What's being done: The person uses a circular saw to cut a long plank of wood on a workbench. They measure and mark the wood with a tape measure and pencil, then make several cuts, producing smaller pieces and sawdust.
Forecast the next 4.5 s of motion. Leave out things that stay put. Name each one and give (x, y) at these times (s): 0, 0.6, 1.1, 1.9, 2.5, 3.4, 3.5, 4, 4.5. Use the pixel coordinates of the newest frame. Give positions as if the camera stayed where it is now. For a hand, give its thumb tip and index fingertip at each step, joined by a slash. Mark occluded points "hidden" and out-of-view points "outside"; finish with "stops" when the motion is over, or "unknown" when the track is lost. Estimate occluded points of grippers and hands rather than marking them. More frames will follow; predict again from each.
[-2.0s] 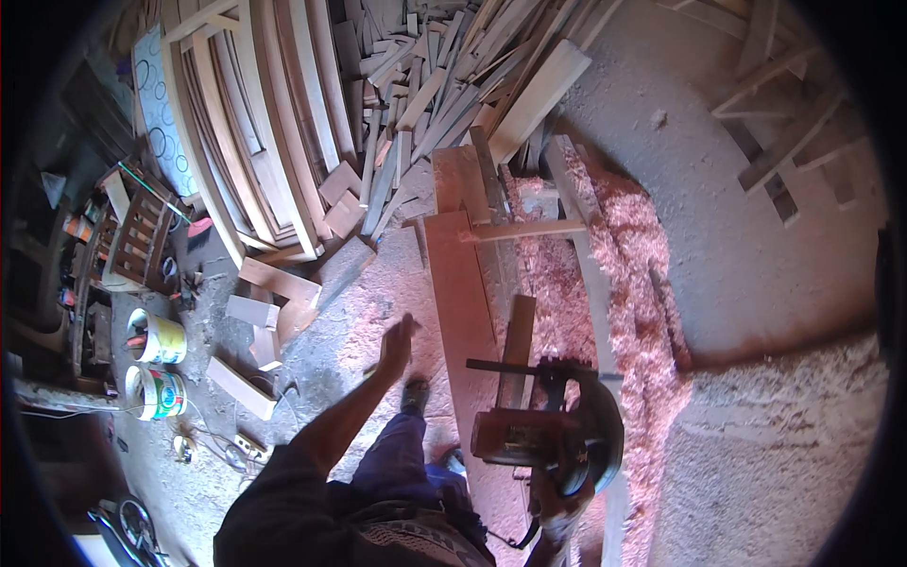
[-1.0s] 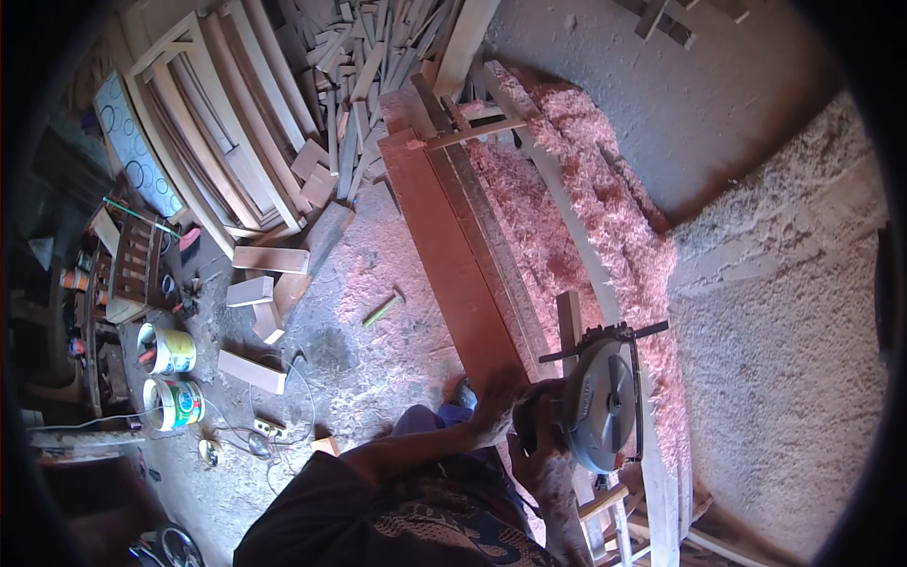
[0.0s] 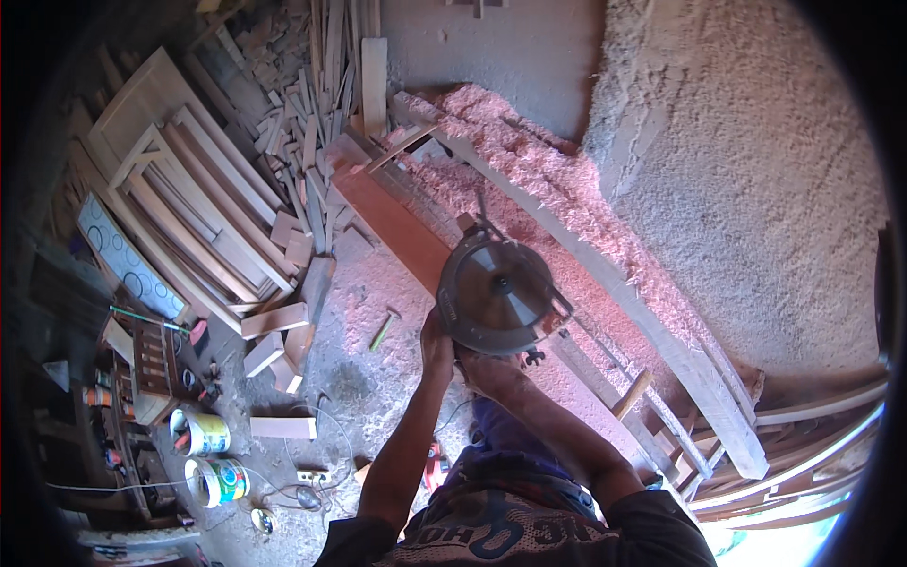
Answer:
circular saw with edge guide: (495, 296) (490, 300) (489, 299) (476, 312) (493, 305) stops
left hand: (442, 312)/(451, 306) (454, 319)/(449, 316) (454, 323)/(449, 319) (456, 332)/(445, 325) (460, 328)/(453, 323) stops
right hand: (465, 365)/(459, 339) (552, 364)/(552, 337) (548, 367)/(544, 340) (526, 396)/(515, 381) (536, 363)/(516, 382) (528, 358)/(538, 352) (528, 360)/(559, 334) (513, 358)/(575, 302) (515, 352)/(547, 321)

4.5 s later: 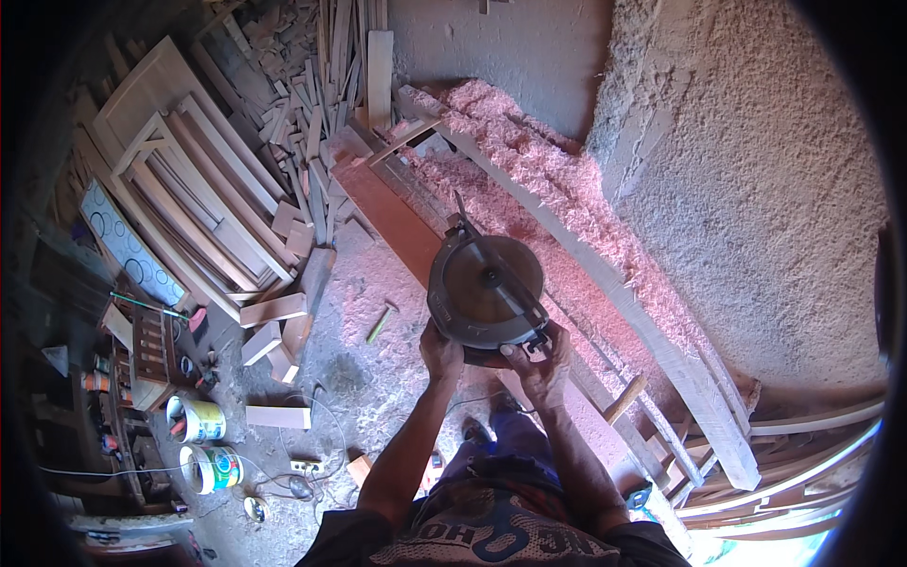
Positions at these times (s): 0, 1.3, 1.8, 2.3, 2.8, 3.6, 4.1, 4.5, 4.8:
circular saw with edge guide: (485, 292) (492, 286) (483, 291) (494, 293) (565, 281) (689, 452) (646, 511) (631, 488) (632, 493)
left hand: (456, 317)/(450, 312) (465, 312)/(456, 303) (452, 315)/(447, 308) (461, 308)/(464, 300) (519, 248)/(518, 250) (631, 478)/(635, 459) (523, 481)/(524, 458) (548, 460)/(572, 417) (546, 453)/(569, 415)
right hand: (503, 349)/(538, 318) (540, 344)/(547, 342) (550, 339)/(523, 351) (478, 355)/(466, 325) (552, 324)/(566, 268) (688, 500)/(704, 455) (656, 539)/(660, 500) (647, 521)/(643, 486) (640, 519)/(648, 492)

